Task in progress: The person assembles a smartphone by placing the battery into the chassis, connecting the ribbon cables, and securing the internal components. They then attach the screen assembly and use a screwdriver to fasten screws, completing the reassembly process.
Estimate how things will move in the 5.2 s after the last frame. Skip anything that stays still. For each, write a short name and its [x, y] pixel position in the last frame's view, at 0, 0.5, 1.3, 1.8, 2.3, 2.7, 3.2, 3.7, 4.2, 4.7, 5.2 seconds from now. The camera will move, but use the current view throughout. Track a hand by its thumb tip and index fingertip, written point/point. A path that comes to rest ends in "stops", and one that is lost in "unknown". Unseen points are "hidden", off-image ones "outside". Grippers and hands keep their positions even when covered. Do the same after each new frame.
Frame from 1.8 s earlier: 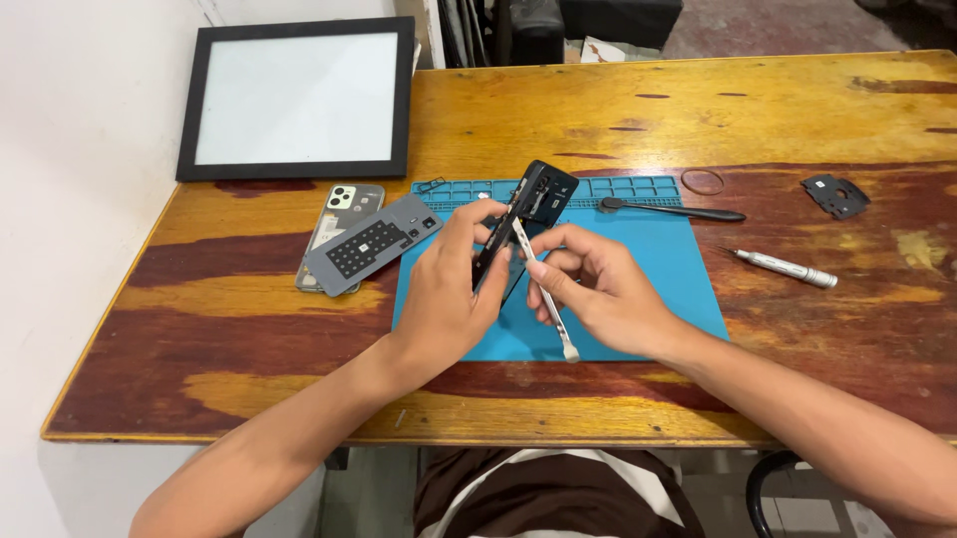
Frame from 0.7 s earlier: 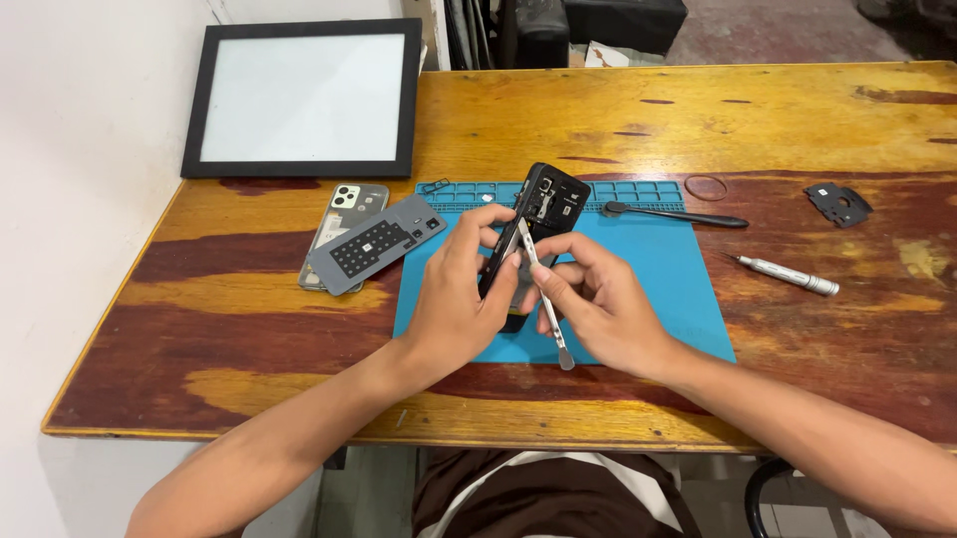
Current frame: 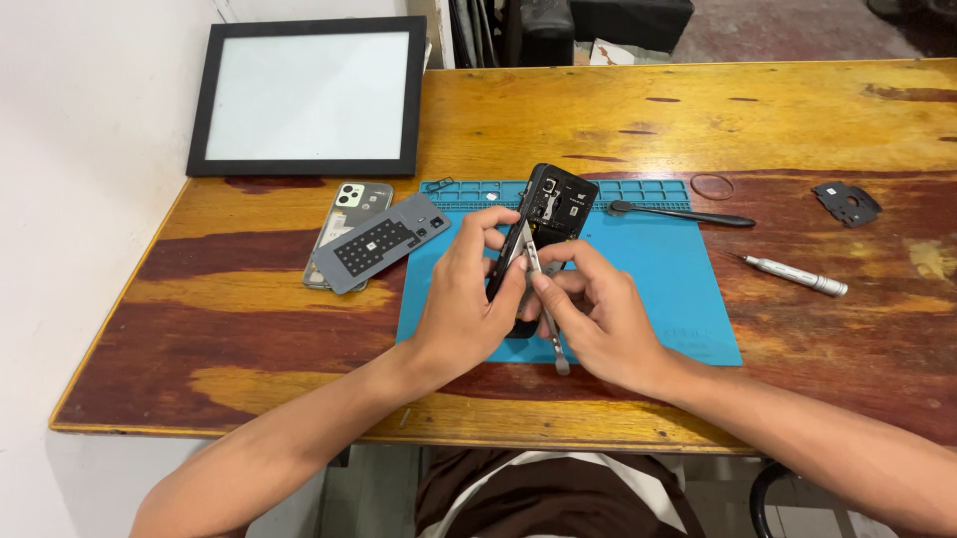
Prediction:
flat metal pry tool: [543, 296] [550, 282] [554, 269] [549, 279] [546, 290] [548, 283] [554, 268] [558, 262] [640, 198] [711, 206] [654, 207]
left hand: [525, 261]/[514, 214] [523, 255]/[520, 187] [522, 258]/[518, 195] [519, 257]/[515, 194] [524, 262]/[523, 198] [525, 264]/[517, 212] [525, 259]/[516, 207] [520, 259]/[516, 206] [507, 259]/[544, 225] [517, 276]/[552, 254] [529, 284]/[551, 272]
right hand: [535, 283]/[529, 266] [545, 278]/[541, 257] [551, 273]/[545, 254] [545, 280]/[538, 264] [540, 283]/[536, 264] [542, 282]/[536, 261] [551, 270]/[542, 252] [558, 267]/[553, 255] [641, 198]/[643, 190] [722, 206]/[744, 188] [663, 211]/[671, 201]

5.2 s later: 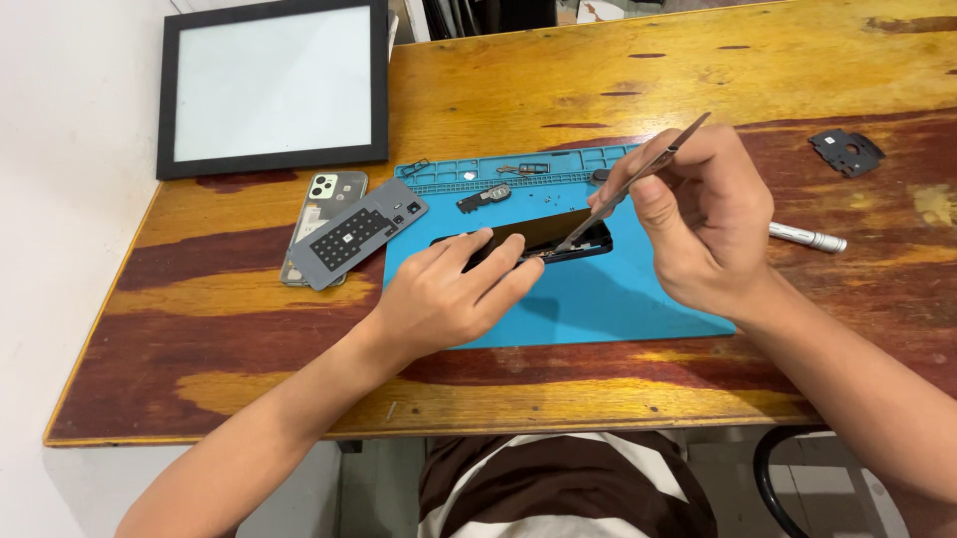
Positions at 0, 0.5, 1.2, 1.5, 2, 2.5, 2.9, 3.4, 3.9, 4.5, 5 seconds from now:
black smartphone chassis: [522, 242] [520, 245] [519, 253] [523, 257] [528, 267] [523, 270] [519, 272] [514, 275] [518, 278] [518, 276] [504, 276]
flat metal pry tool: [631, 181] [619, 178] [587, 170] [575, 182] [578, 222] [590, 242] [583, 259] [589, 275] [569, 253] [574, 252] [582, 264]
left hand: [510, 271]/[531, 258] [515, 270]/[534, 260] [513, 277]/[531, 270] [517, 284]/[537, 279] [507, 301]/[538, 275] [495, 293]/[543, 272] [514, 316]/[543, 283] [509, 314]/[540, 284] [529, 314]/[558, 275] [530, 316]/[566, 277] [531, 316]/[568, 279]
right hand: [641, 185]/[649, 173] [629, 176]/[633, 167] [591, 156]/[585, 150] [577, 166]/[578, 170] [582, 226]/[591, 224] [606, 251]/[594, 241] [590, 275]/[579, 261] [604, 287]/[587, 279] [572, 263]/[561, 256] [566, 270]/[560, 275] [576, 281]/[571, 278]

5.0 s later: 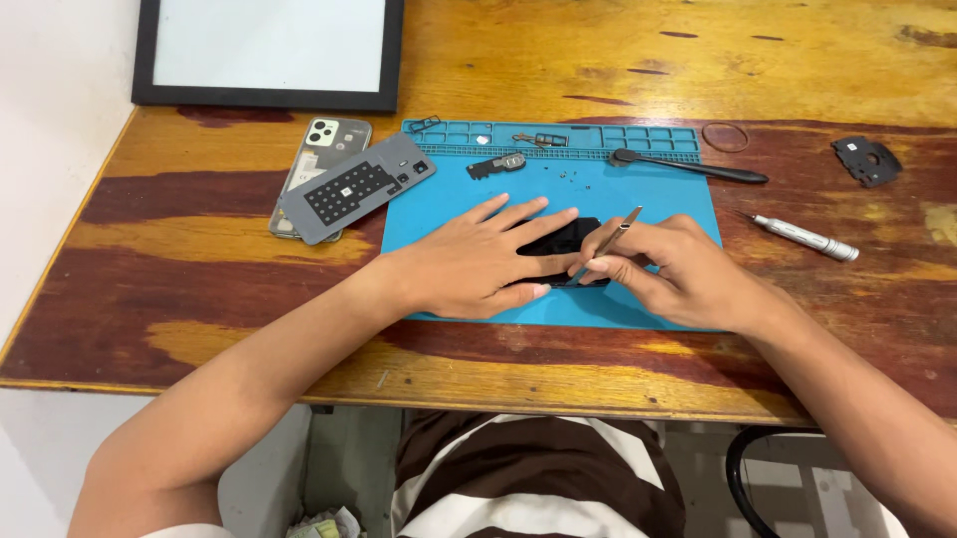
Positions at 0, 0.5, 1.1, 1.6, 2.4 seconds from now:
left hand: [543, 294]/[584, 260] [550, 310]/[583, 267] [546, 310]/[565, 275] stops

